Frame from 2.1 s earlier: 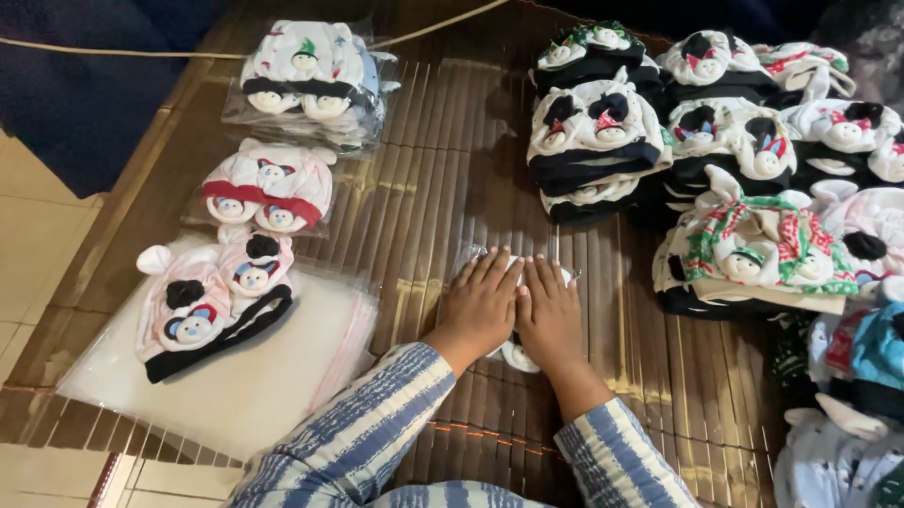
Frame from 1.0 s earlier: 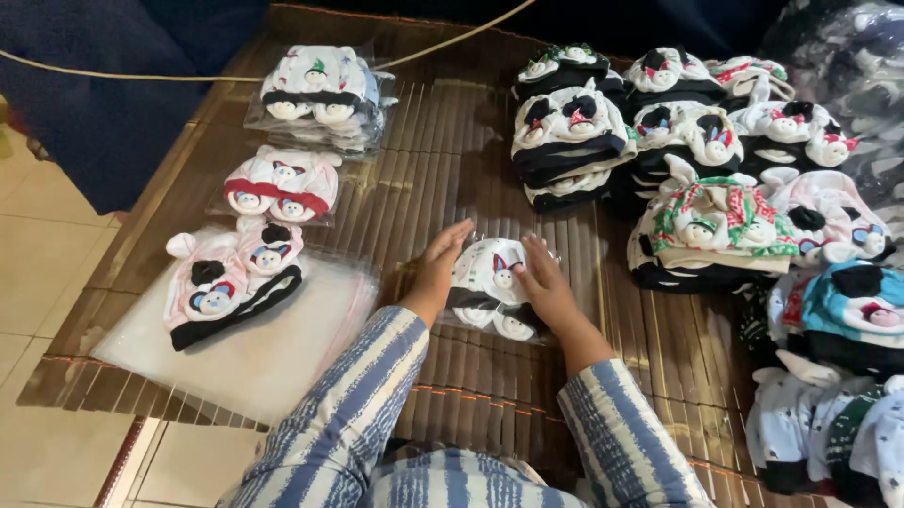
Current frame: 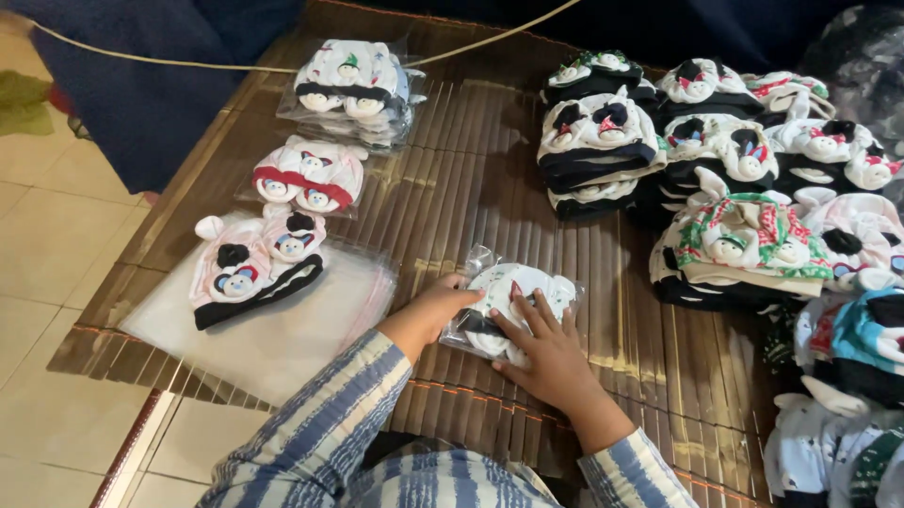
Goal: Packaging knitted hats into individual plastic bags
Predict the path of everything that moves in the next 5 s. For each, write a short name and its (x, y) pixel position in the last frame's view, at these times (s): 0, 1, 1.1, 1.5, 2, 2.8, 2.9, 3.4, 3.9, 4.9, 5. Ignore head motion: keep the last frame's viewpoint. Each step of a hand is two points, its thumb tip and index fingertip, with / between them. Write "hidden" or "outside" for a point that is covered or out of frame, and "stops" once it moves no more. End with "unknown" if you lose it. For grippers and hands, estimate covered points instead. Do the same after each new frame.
bagged white hat set with green print and black brim: (511, 308) (324, 179) (331, 177) (329, 173) (317, 170) stops
white dotted hat with ears and navy brim: (599, 141) (599, 141) (599, 141) (599, 141) (599, 141) (584, 145) (581, 140) (520, 153) (518, 281) stops
small white bootie with snowman face: (562, 127) (562, 127) (562, 127) (562, 127) (562, 127) (559, 134) (558, 131) (504, 143) (500, 281) (470, 239) (457, 226)
small white bootie with snowman face: (612, 123) (612, 123) (612, 123) (612, 123) (612, 123) (602, 120) (594, 112) (568, 196) (542, 277) (573, 276) (589, 276)
left hand: (488, 291)/(478, 283) (271, 167)/(261, 148) (273, 158)/(268, 143) (359, 194)/(337, 162) (489, 244)/(475, 217) (496, 255)/(483, 228) (497, 255)/(483, 228) (496, 257)/(477, 229) (485, 248)/(481, 247) (456, 249)/(463, 225) (447, 244)/(447, 221)
right hand: (496, 369)/(491, 313) (511, 353)/(521, 306) (511, 353)/(522, 305) (512, 352)/(521, 308) (572, 255)/(586, 234) (575, 144)/(644, 107) (605, 115)/(633, 85) (539, 147)/(532, 143) (518, 288)/(559, 274) (587, 289)/(586, 272) (612, 288)/(613, 266)

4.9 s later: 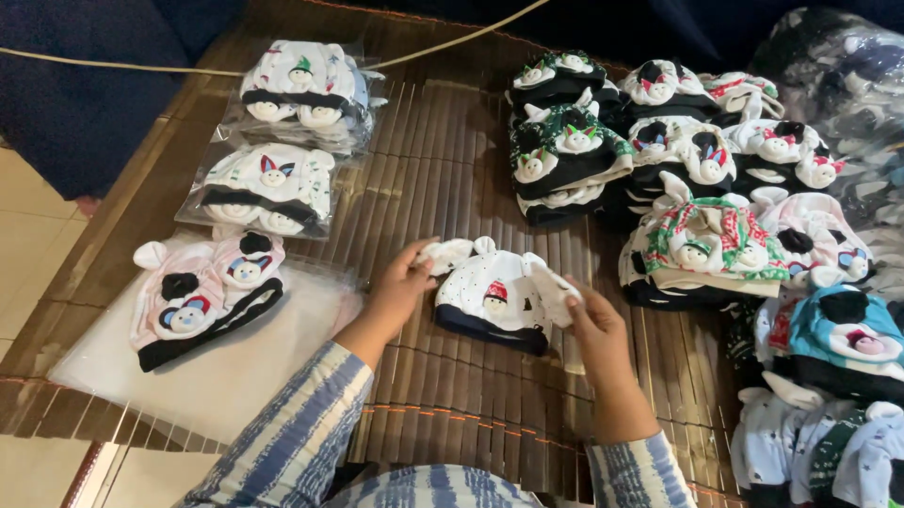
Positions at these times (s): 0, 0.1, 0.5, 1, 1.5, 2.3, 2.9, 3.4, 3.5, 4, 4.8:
small white bootie with snowman face: (445, 255) (431, 242) (418, 266) stops
small white bootie with snowman face: (552, 291) (568, 290) (568, 298) (576, 307) (576, 307) (588, 297) (536, 297) (519, 315) (521, 317) (518, 324) (514, 333)
left hand: (430, 263)/(437, 238) (420, 259)/(419, 234) (402, 299)/(416, 282) (485, 269)/(492, 247) (470, 277)/(464, 254) (477, 346)/(486, 309) (488, 280)/(487, 275) (494, 293)/(494, 287) (493, 297)/(494, 286) (492, 314)/(497, 303) (474, 327)/(495, 306)
right hand: (567, 302)/(565, 284) (591, 301)/(592, 279) (561, 345)/(555, 308) (483, 334)/(479, 313) (479, 343)/(474, 335) (596, 323)/(595, 295) (536, 337)/(532, 306) (496, 339)/(487, 316) (497, 338)/(492, 315) (516, 342)/(513, 314) (531, 356)/(521, 331)

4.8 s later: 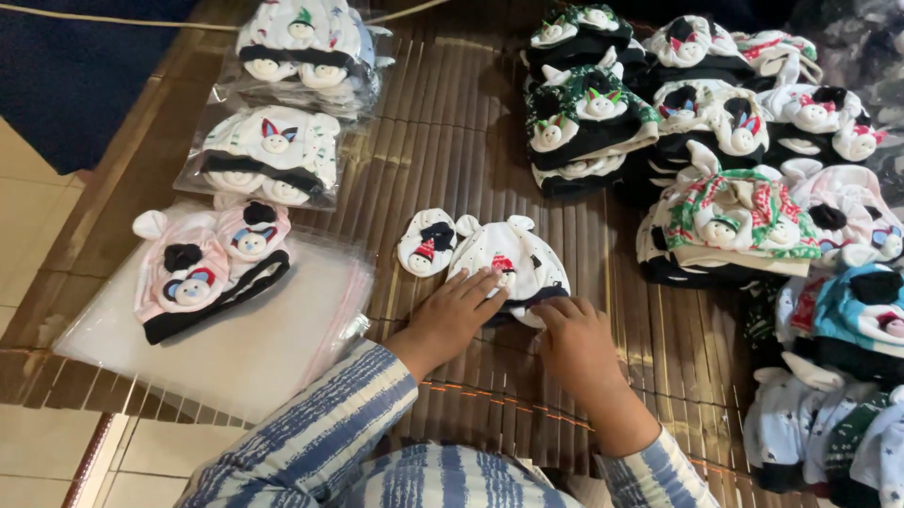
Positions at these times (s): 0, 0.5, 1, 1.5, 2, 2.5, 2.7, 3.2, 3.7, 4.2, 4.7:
small white bootie with snowman face: (427, 243) (446, 237) (492, 249) (597, 289) (492, 290) (491, 300) (483, 301) (478, 305) (482, 306) (476, 297) hidden
left hand: (487, 307)/(510, 286) (485, 312)/(501, 286) (485, 311)/(501, 289) (487, 286)/(476, 284) (469, 265)/(474, 261) (479, 273)/(483, 277) (479, 278)/(487, 282) (466, 283)/(475, 283) (458, 299)/(457, 278) (449, 283)/(456, 268) (508, 287)/(536, 253)
right hand: (545, 336)/(535, 311) (424, 292)/(422, 234) (523, 245)/(517, 224) (616, 309)/(622, 281) (483, 319)/(469, 293) (481, 316)/(473, 290) (471, 323)/(473, 309) (480, 332)/(469, 302) (545, 312)/(545, 285) (554, 299)/(558, 292) (537, 318)/(533, 314)

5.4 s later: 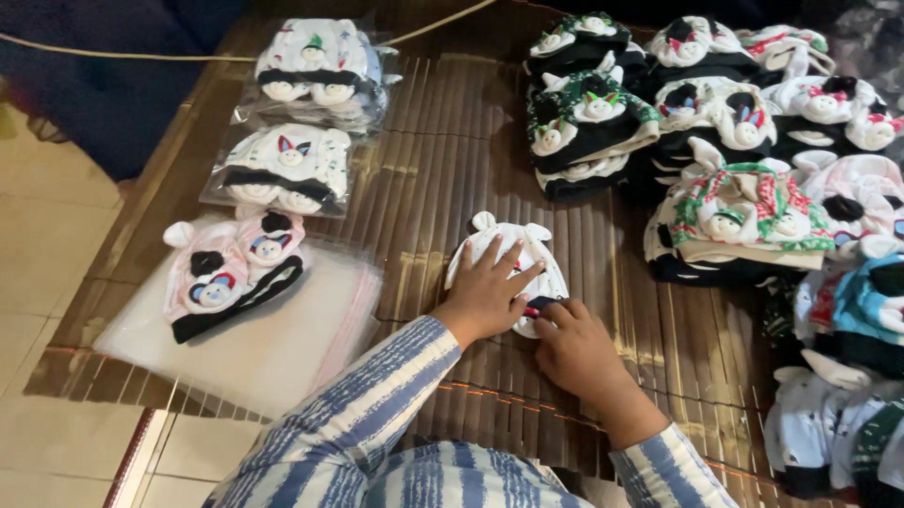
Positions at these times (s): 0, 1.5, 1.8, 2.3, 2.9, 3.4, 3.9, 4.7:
white dotted hat with ears and navy brim: (507, 270) (504, 277) (504, 277) (504, 277) (506, 271) (548, 275) (558, 276) (556, 271)
small white bootie with snowman face: hidden (465, 323) (465, 323) (469, 317) (473, 312) (522, 323) (536, 324) (543, 324)
small white bootie with snowman face: (528, 323) hidden (541, 328) (541, 328) (529, 321) (577, 323) (591, 322) hidden
clear plastic bag: hidden (385, 319) (488, 267) (423, 255) (413, 250) (428, 268) stops
left hand: (524, 297)/(541, 264) (283, 310)/(291, 274) (328, 310)/(336, 269) (432, 276)/(437, 244) (427, 287)/(434, 253) (425, 301)/(439, 274) (514, 290)/(494, 276) (533, 283)/(517, 235)
right hand: (542, 346)/(538, 328) (434, 293)/(429, 291) (535, 251)/(534, 250) (458, 318)/(461, 305) (532, 293)/(556, 298) (579, 286)/(594, 275) (580, 281)/(606, 267) (568, 295)/(598, 263)

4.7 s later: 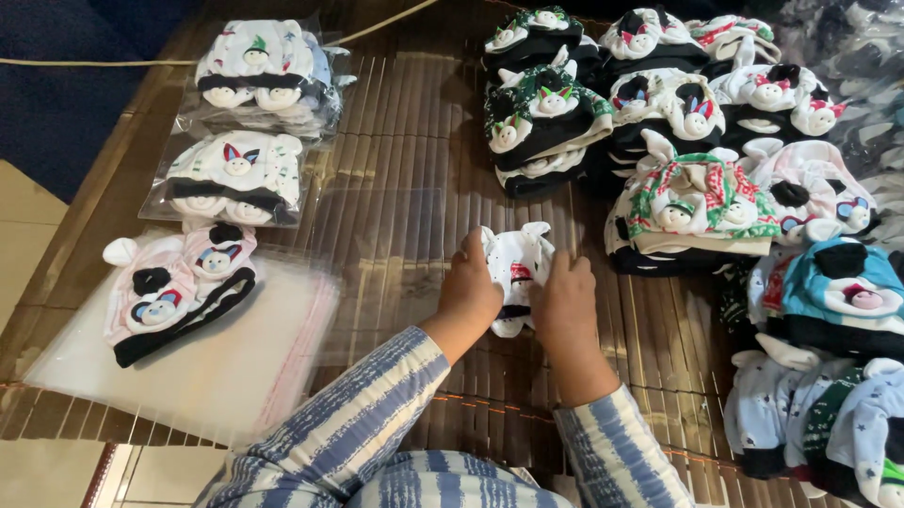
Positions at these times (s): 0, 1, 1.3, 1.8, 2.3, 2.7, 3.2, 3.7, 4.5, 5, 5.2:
white dotted hat with ears and navy brim: (517, 270) (509, 266) (504, 266) (508, 267) (507, 263) (529, 259) (468, 337) (480, 319) (483, 317) (485, 326) (477, 333)
clear plastic bag: (395, 268) (381, 271) (382, 270) (407, 274) (407, 260) (404, 250) (434, 249) (429, 245) (413, 235) stops
left hand: (495, 283)/(477, 235) (362, 356)/(379, 317) (368, 347)/(377, 319) (366, 332)/(394, 307) (374, 299)/(399, 292) (390, 302)/(389, 300) (408, 306)/(417, 276) (422, 298)/(435, 274) (423, 293)/(434, 269) stops
right hand: (533, 292)/(559, 259) (509, 298)/(512, 262) (511, 297)/(517, 262) (516, 296)/(522, 263) (517, 297)/(517, 266) (549, 292)/(557, 263) (508, 360)/(499, 330) (511, 349)/(508, 315) (511, 346)/(511, 316) (530, 357)/(521, 329) (533, 362)/(513, 334)

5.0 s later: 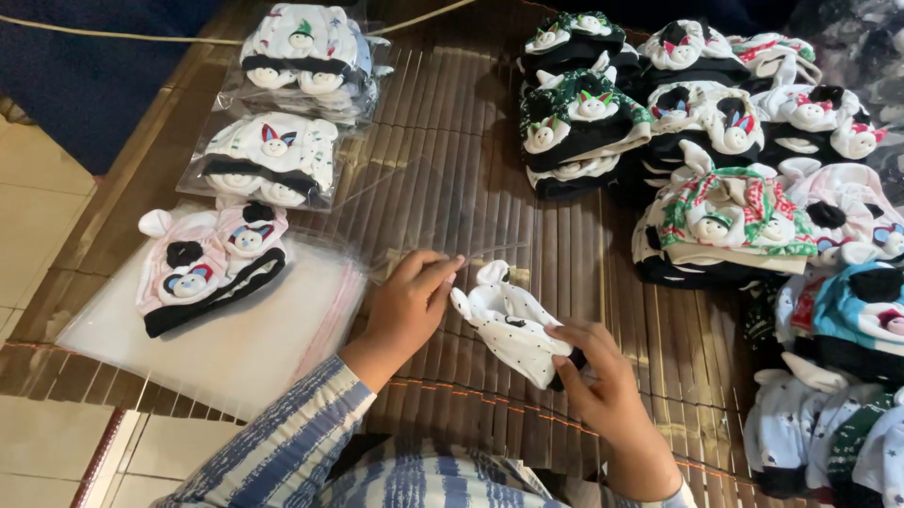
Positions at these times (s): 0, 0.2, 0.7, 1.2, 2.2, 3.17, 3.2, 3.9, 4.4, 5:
white dotted hat with ears and navy brim: (516, 327) (508, 334) (491, 289) (484, 275) (481, 276) (470, 256) (470, 256) (469, 252) (488, 257) (496, 258)
small white bootie with snowman face: hidden hidden hidden hidden hidden hidden hidden (508, 280) (509, 301) (506, 308)
clear plastic bag: (446, 233) (447, 233) (473, 250) (494, 274) (494, 285) (482, 279) (481, 279) (482, 283) (489, 293) (486, 294)
left hand: (445, 282)/(460, 261) (446, 287)/(462, 264) (496, 331)/(515, 308) (530, 355)/(547, 332) (530, 361)/(536, 335) (530, 374)/(537, 344) (531, 377)/(537, 343) (423, 296)/(392, 261) (421, 274)/(401, 238) (499, 256)/(497, 214)
right hand: (557, 362)/(550, 333) (560, 368)/(542, 337) (515, 341)/(538, 316) (513, 323)/(519, 294) (504, 334)/(499, 312) (471, 317)/(462, 284) (474, 316)/(462, 284) (561, 279)/(561, 281) (555, 326)/(557, 329) (502, 256)/(509, 217)

